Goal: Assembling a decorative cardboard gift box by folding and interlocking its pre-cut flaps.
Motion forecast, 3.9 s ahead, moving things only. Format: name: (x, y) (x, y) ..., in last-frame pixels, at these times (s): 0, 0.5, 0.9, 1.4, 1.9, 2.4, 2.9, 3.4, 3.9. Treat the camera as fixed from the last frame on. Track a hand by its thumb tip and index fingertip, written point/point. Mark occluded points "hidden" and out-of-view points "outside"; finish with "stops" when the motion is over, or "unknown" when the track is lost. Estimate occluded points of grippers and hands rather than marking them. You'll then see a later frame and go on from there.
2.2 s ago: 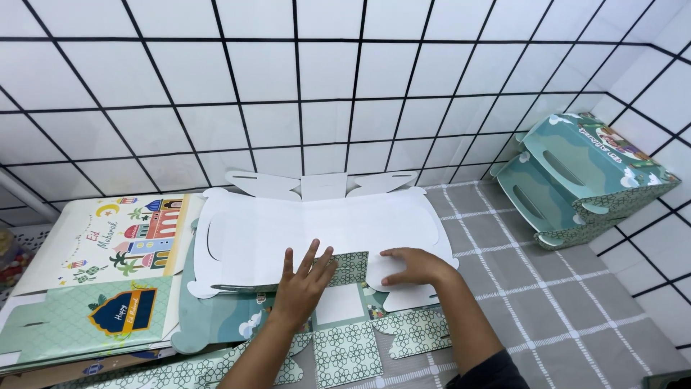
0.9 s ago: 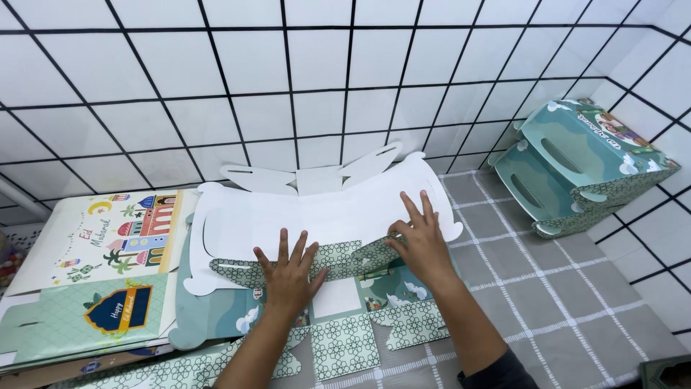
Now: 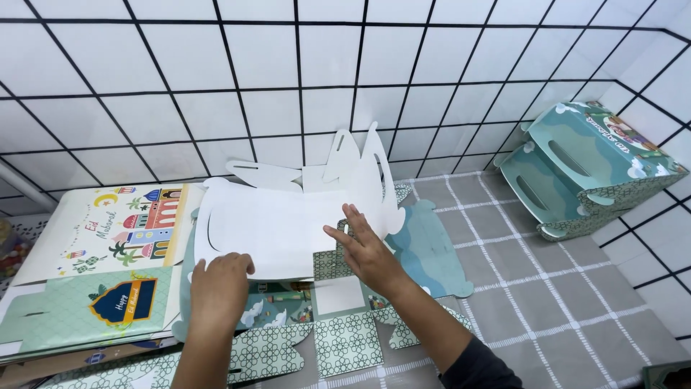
teal cardboard gift box with white interior: (318, 219) (318, 214) (324, 207) (328, 207) (330, 207) (341, 209) (338, 208) (344, 203) (357, 187)
left hand: (228, 280)/(247, 274) (275, 250)/(279, 235) (324, 264)/(342, 246) (337, 270)/(352, 250) (345, 272)/(352, 249) (357, 293)/(369, 270) (367, 309)/(373, 275) (356, 284)/(341, 245) (345, 276)/(322, 238)
right hand: (345, 246)/(327, 228) (345, 250)/(330, 231) (350, 252)/(337, 228) (353, 254)/(341, 228) (404, 227)/(416, 195) (382, 248)/(379, 206) (366, 282)/(398, 223) (373, 250)/(407, 207) (394, 216)/(394, 207)

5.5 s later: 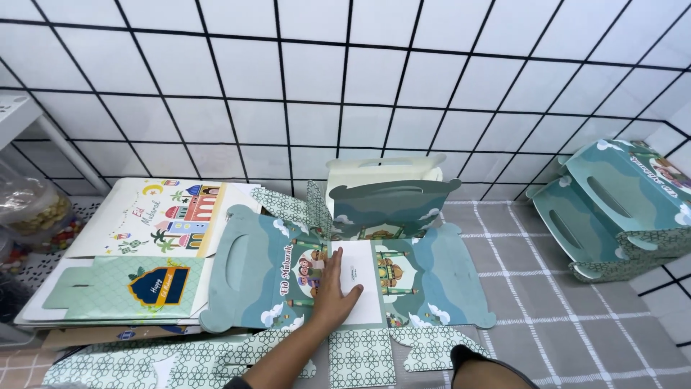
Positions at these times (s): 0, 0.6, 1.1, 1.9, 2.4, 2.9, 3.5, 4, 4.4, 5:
teal cardboard gift box with white interior: (387, 202) (387, 202) (385, 197) (408, 213) (408, 217) (411, 216) (413, 216) (404, 207) (400, 206) (408, 211)
left hand: (360, 284)/(339, 248) (351, 270)/(324, 241) (333, 234)/(303, 220) (373, 261)/(360, 238) (372, 269)/(370, 232) (371, 263)/(367, 225) (360, 246)/(376, 224) (379, 224)/(353, 186) (347, 220)/(321, 191) (354, 247)/(342, 216)

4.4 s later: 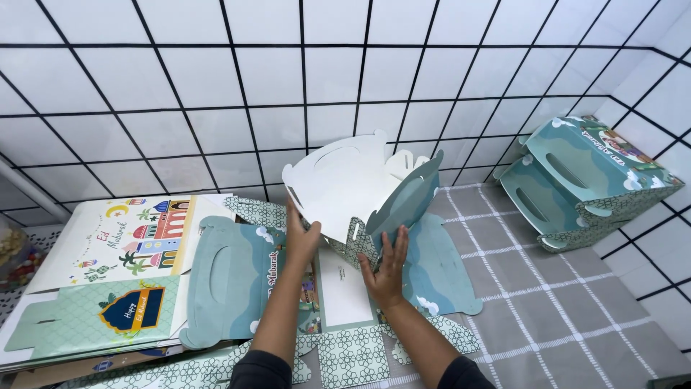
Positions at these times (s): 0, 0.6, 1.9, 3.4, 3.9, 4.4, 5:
teal cardboard gift box with white interior: (370, 202) (379, 207) (387, 205) (354, 208) (350, 196) (348, 195) (345, 238)
left hand: (320, 221)/(291, 195) (330, 248)/(316, 218) (365, 257)/(328, 217) (333, 243)/(282, 199) (298, 222)/(288, 210) (302, 220)/(288, 205) (300, 245)/(270, 207)
right hand: (360, 255)/(383, 230) (360, 255)/(384, 229) (363, 254)/(390, 227) (355, 257)/(371, 225) (382, 231)/(393, 211) (379, 228)/(400, 209) (419, 230)/(395, 227)

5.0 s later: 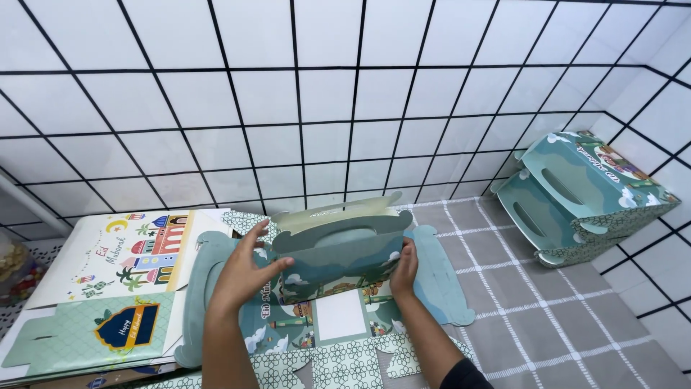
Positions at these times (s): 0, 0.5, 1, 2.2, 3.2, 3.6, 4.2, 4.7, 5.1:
teal cardboard gift box with white interior: (341, 253) (341, 250) (342, 254) (350, 256) (368, 280) stops
left hand: (295, 262)/(266, 224) (304, 244)/(296, 225) (295, 241)/(280, 241) (304, 251)/(302, 238) (378, 298)/(373, 263) (381, 298)/(368, 276) (382, 297)/(366, 276) (387, 295)/(379, 263) (385, 292)/(380, 275)
right hand: (415, 244)/(392, 241) (415, 225)/(393, 198) (399, 219)/(405, 219) (391, 215)/(405, 199) (372, 221)/(376, 203) (376, 221)/(374, 215) (376, 224)/(372, 243) (370, 229)/(376, 249) (369, 235)/(380, 239)

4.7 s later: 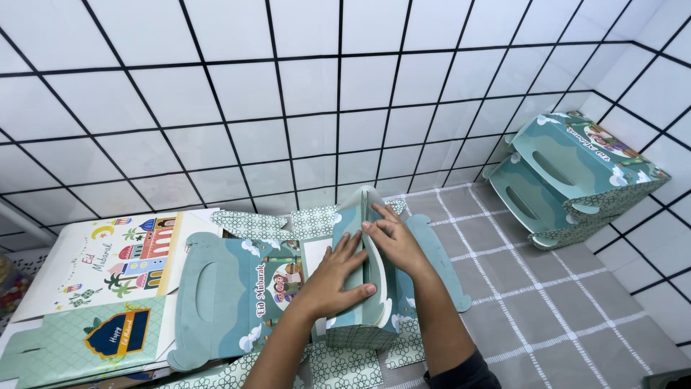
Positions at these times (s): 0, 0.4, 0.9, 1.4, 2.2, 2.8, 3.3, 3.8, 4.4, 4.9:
teal cardboard gift box with white interior: (363, 274) (363, 275) (349, 277) (339, 261) (337, 255) (402, 257) (403, 257) (401, 257) stops
left hand: (381, 289)/(373, 257) (379, 286)/(374, 269) (337, 265)/(358, 259) (296, 244)/(284, 221) (283, 230)/(279, 231) (355, 269)/(346, 238) (341, 247)/(347, 242) (344, 261)/(340, 253) (342, 261)/(340, 257) (342, 251)/(341, 248)
right hand: (362, 223)/(368, 243) (360, 229)/(372, 233) (364, 231)/(363, 227) (367, 221)/(371, 219) (383, 222)/(382, 213) (351, 242)/(351, 240) (349, 251)/(351, 247) (346, 249)/(339, 239) (347, 261)/(348, 238) (340, 262)/(342, 237)

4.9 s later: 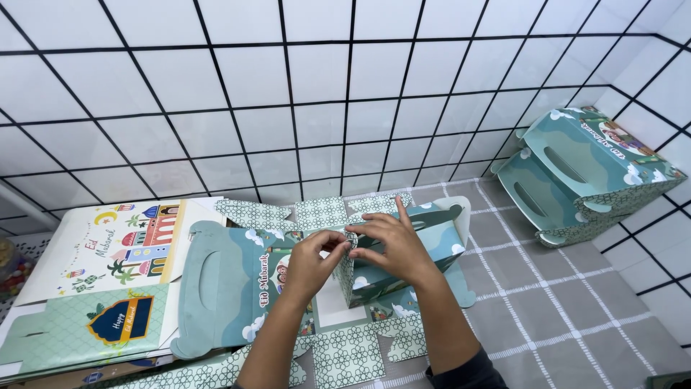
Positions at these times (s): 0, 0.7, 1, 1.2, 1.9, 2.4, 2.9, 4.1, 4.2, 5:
teal cardboard gift box with white interior: (402, 253) (394, 248) (380, 242) (377, 240) (361, 225) (358, 238) (374, 251) (407, 265) stops
left hand: (347, 244)/(346, 241) (342, 243)/(341, 242) (340, 255)/(339, 257) (341, 262)/(340, 261) (359, 261)/(358, 254) (329, 242)/(328, 230) (330, 253)/(310, 206) (345, 268)/(337, 251) (344, 269)/(341, 262) (346, 273)/(339, 272)
right hand: (345, 256)/(347, 230) (343, 255)/(345, 228) (348, 258)/(369, 202) (350, 265)/(380, 202) (359, 259)/(365, 218) (370, 249)/(367, 228) (418, 226)/(407, 221) (354, 264)/(355, 259) (354, 264)/(355, 260) (344, 284)/(343, 247)

